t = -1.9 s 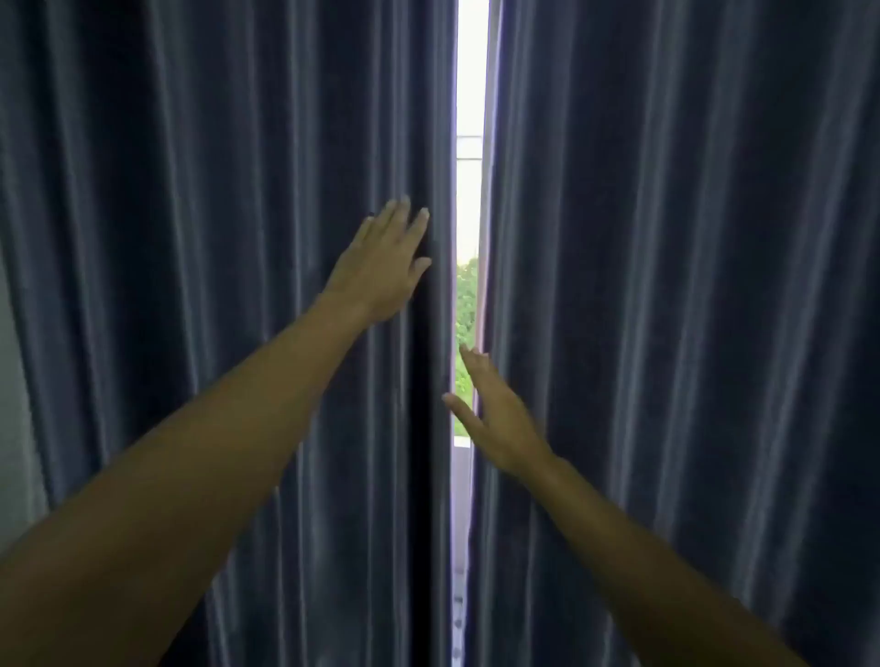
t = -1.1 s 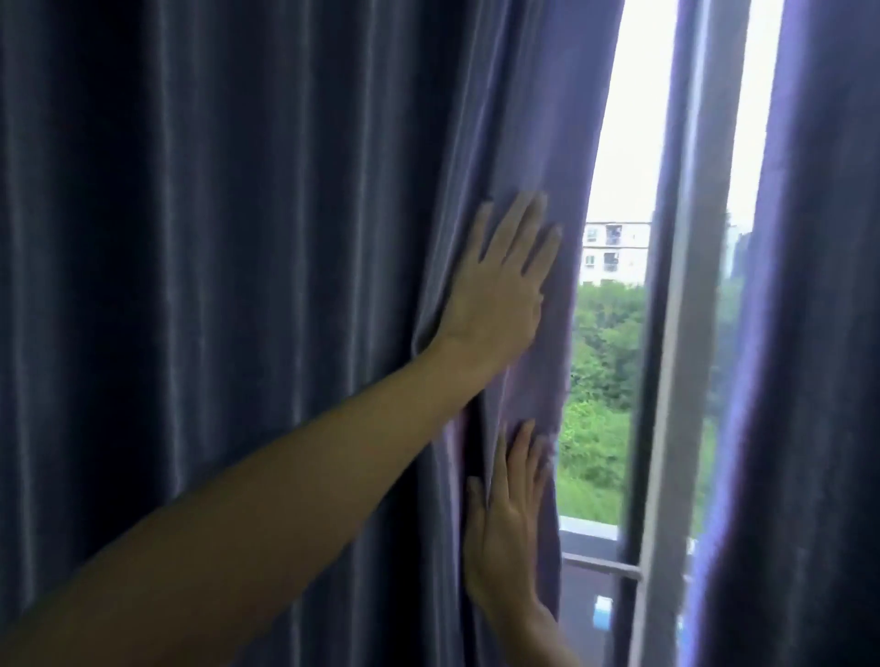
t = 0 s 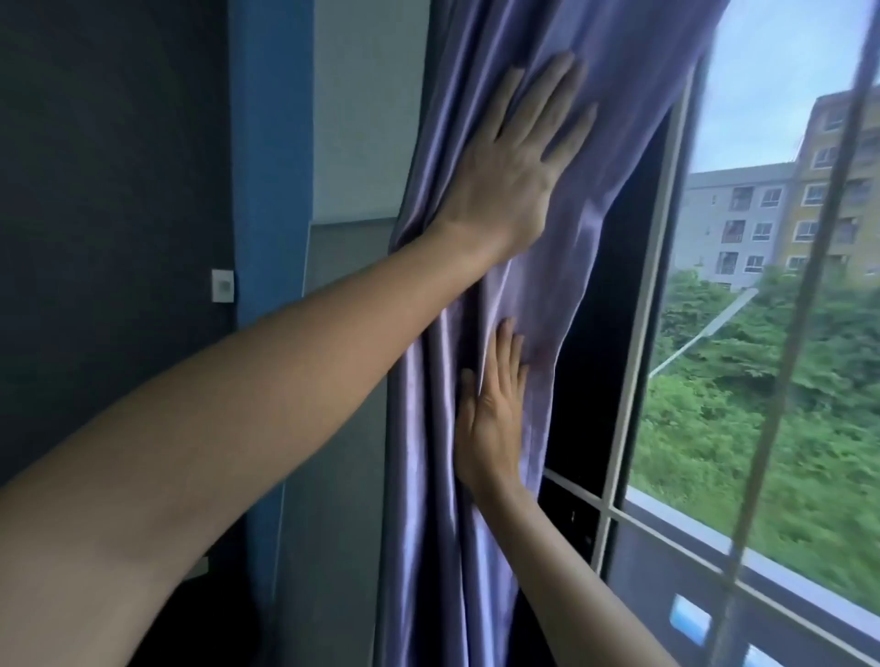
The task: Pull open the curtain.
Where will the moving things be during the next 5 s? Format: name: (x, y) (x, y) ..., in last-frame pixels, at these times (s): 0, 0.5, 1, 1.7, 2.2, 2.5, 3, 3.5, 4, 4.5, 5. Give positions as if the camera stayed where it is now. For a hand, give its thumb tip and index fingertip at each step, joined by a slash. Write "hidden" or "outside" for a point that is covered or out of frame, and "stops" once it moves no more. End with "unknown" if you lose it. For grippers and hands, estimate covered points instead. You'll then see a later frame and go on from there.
purple satin curtain panel: (495, 296) (404, 288) (416, 306) (488, 273) hidden hidden hidden hidden hidden hidden hidden
left hand: (530, 165)/(591, 92) (410, 192)/(441, 136) (443, 216)/(470, 156) (770, 181)/(802, 93) unknown
right hand: (471, 370)/(503, 322) (401, 346)/(413, 307) (404, 365)/(422, 327) (649, 429)/(656, 483) unknown

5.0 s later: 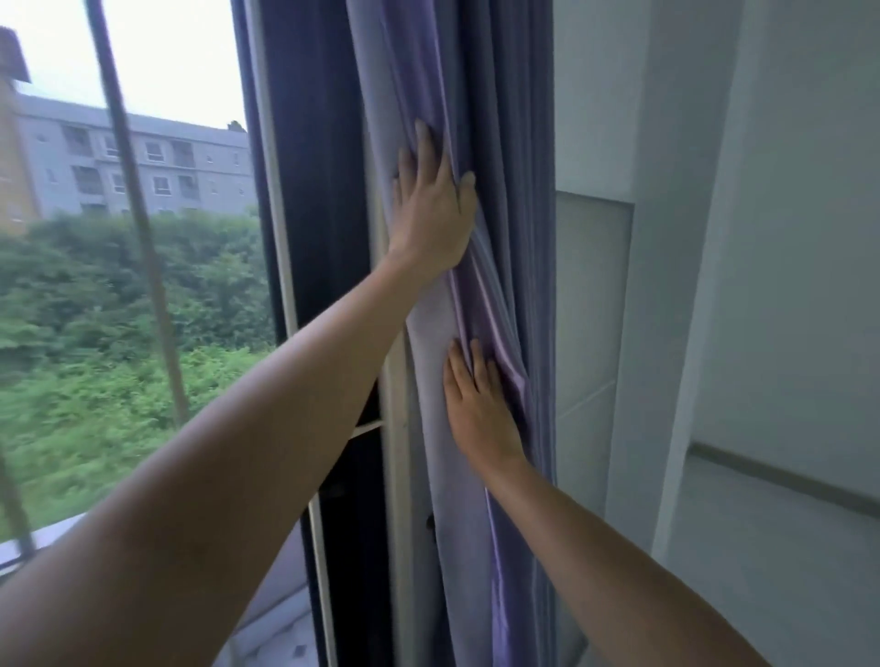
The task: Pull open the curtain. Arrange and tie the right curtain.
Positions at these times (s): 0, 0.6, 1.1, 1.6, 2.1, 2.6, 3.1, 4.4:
purple satin curtain panel: (481, 303) (387, 404) (321, 425) (385, 374) (403, 379) (410, 425) (411, 454) (405, 395)
left hand: (464, 173)/(442, 129) (322, 246)/(229, 137) (245, 387)/(89, 289) (249, 385)/(202, 432) (203, 438)/(186, 431) (274, 541)/(262, 525) (286, 439)/(307, 438) (262, 463)/(262, 473)
right hand: (465, 398)/(458, 356) (364, 641)/(342, 587) (371, 524)/(351, 476) (395, 450)/(372, 414) (306, 464)/(372, 359) (411, 579)/(400, 521) outside/(327, 624) (347, 622)/(342, 550)

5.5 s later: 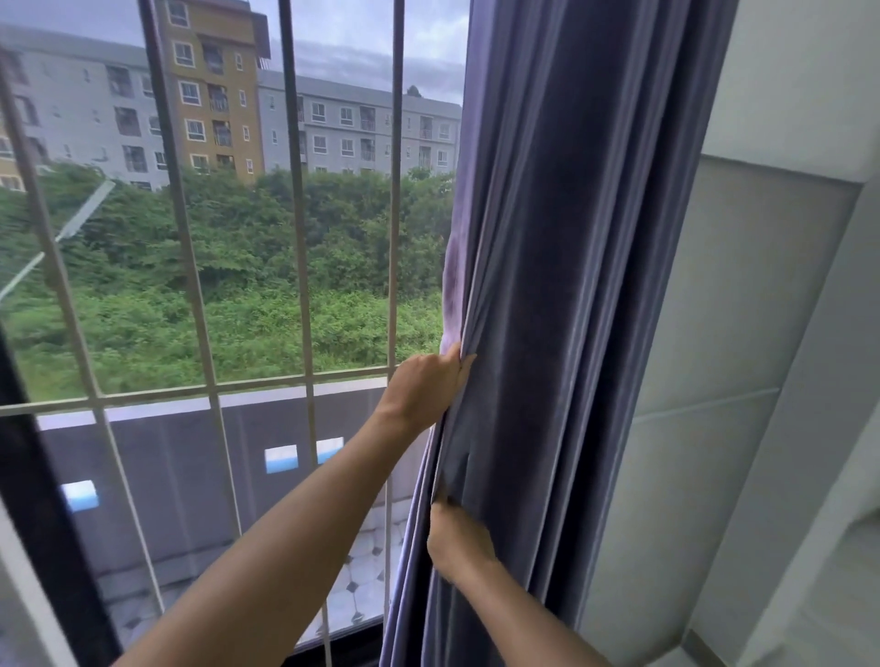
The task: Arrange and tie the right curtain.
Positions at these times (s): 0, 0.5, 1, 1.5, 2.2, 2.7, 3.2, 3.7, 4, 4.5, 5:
purple satin curtain panel: (550, 330) (533, 342) (534, 345) (548, 340) (540, 351) (542, 359) (540, 361) (545, 364) (540, 363) (548, 358) (528, 363)
left hand: (470, 354)/(452, 354) (446, 348)/(437, 356) (456, 346)/(446, 358) (468, 350)/(469, 353) (440, 365)/(437, 361) (460, 362)/(452, 369) (463, 360)/(456, 369) (497, 368)/(489, 365) (507, 387)/(474, 374) (462, 415)/(471, 403) (457, 435)/(461, 415)
right hand: (443, 519)/(437, 497) (586, 264)/(619, 226) (516, 434)/(516, 396) (474, 505)/(464, 444) (477, 480)/(463, 457) (577, 326)/(627, 285) (501, 513)/(501, 457) (477, 503)/(472, 456) (474, 503)/(470, 456) (466, 510)/(474, 458) (573, 407)/(596, 377)

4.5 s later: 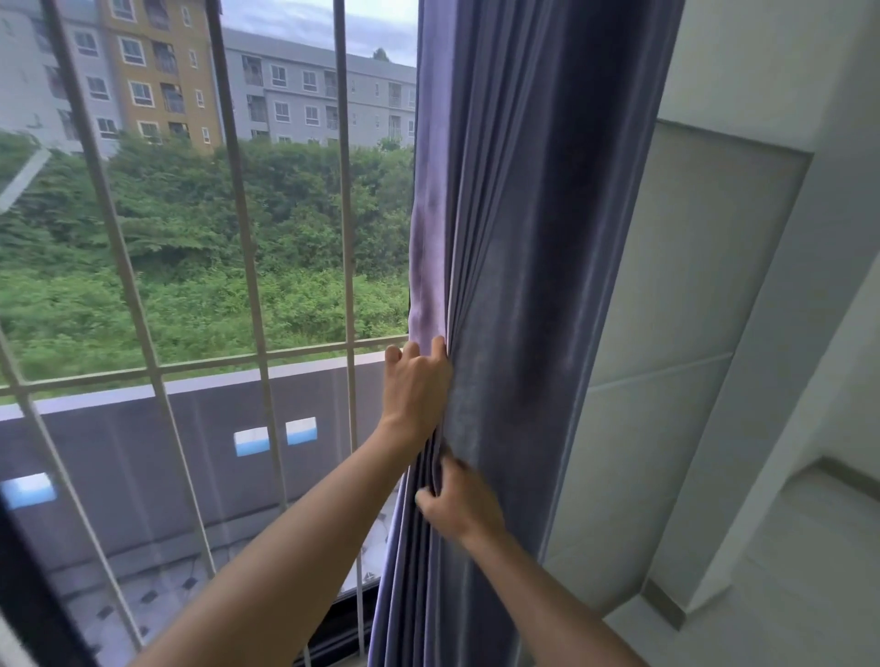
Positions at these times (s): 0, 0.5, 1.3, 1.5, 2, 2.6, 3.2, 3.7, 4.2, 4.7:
purple satin curtain panel: (509, 330) (490, 335) (461, 319) (469, 322) (471, 333) (472, 362) (491, 387) (485, 389) (494, 394) (496, 394)
left hand: (424, 390)/(431, 378) (418, 411)/(422, 390) (469, 354)/(457, 342) (492, 373)/(455, 337) (445, 389)/(455, 395) (471, 369)/(465, 382) (502, 438)/(501, 437) (506, 434)/(486, 429) (505, 445)/(490, 424) (496, 445)/(488, 443)
right hand: (429, 484)/(437, 432) (534, 378)/(557, 348) (446, 499)/(438, 496) (446, 500)/(437, 496) (414, 450)/(480, 414) (460, 508)/(459, 490) (491, 545)/(490, 511) (501, 535)/(498, 506) (509, 521)/(506, 508) (501, 515)/(494, 505)

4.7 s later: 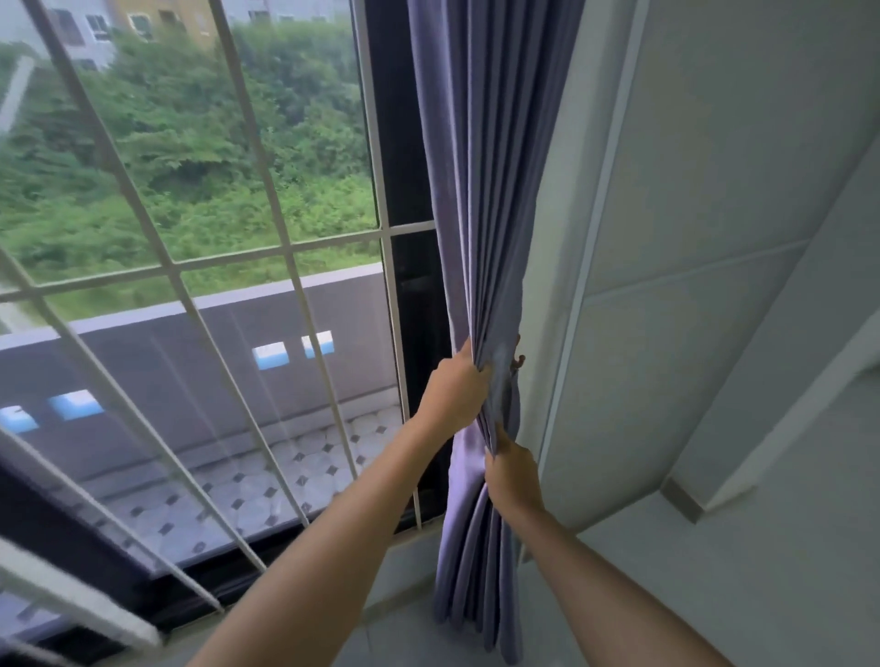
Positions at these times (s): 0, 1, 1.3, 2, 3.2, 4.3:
purple satin curtain panel: (485, 303) (508, 320) (523, 332) (501, 321) (498, 322) (480, 315)
left hand: (481, 365)/(474, 361) (479, 405)/(473, 372) (494, 409)/(507, 402) (479, 423)/(483, 422) (466, 423)/(479, 415) (501, 427)/(492, 406)
right hand: (489, 439)/(484, 428) (500, 459)/(495, 456) (522, 472)/(514, 472) (506, 456)/(532, 419) (508, 453)/(503, 425) (485, 453)/(485, 447)

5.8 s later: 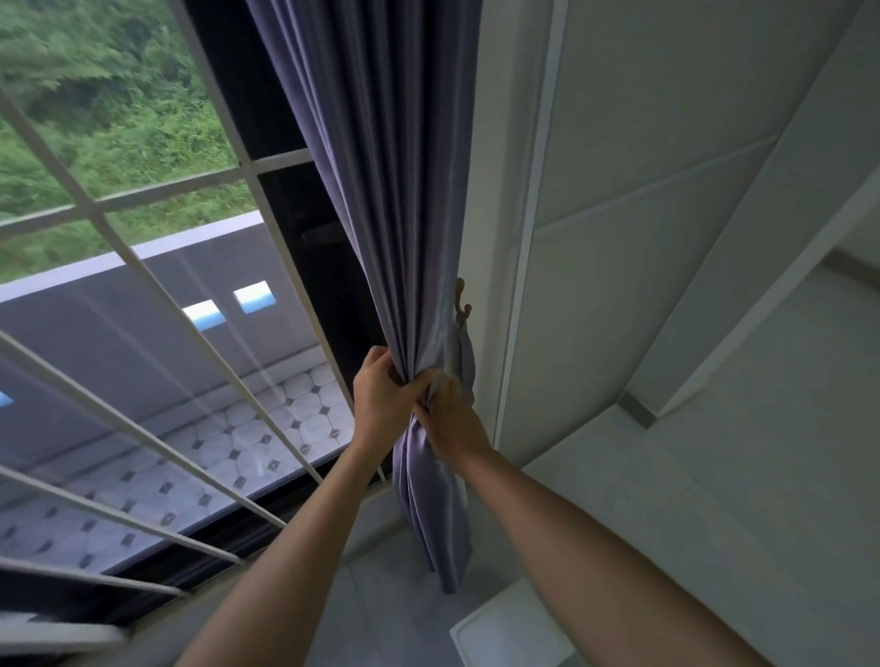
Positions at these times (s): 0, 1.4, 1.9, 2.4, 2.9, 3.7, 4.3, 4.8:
purple satin curtain panel: (413, 275) (419, 247) (431, 237) (434, 243) (418, 258) (418, 286) (425, 286) (424, 296)
purple fabric curtain tieback: (466, 364) (477, 394) (424, 414) (418, 409) (421, 379) (417, 378) (428, 386) (430, 390)
left hand: (434, 370)/(418, 371) (440, 353)/(428, 354) (444, 355)/(428, 345) (425, 383)/(418, 356) (417, 380)/(415, 345) (387, 374)/(381, 379) (412, 390)/(429, 382) (451, 395)/(425, 362)
right hand: (422, 401)/(421, 379) (457, 417)/(470, 419) (405, 438)/(401, 403) (390, 450)/(388, 409) (405, 387)/(451, 347) (410, 383)/(432, 361) (420, 388)/(442, 365) (419, 412)/(446, 362)

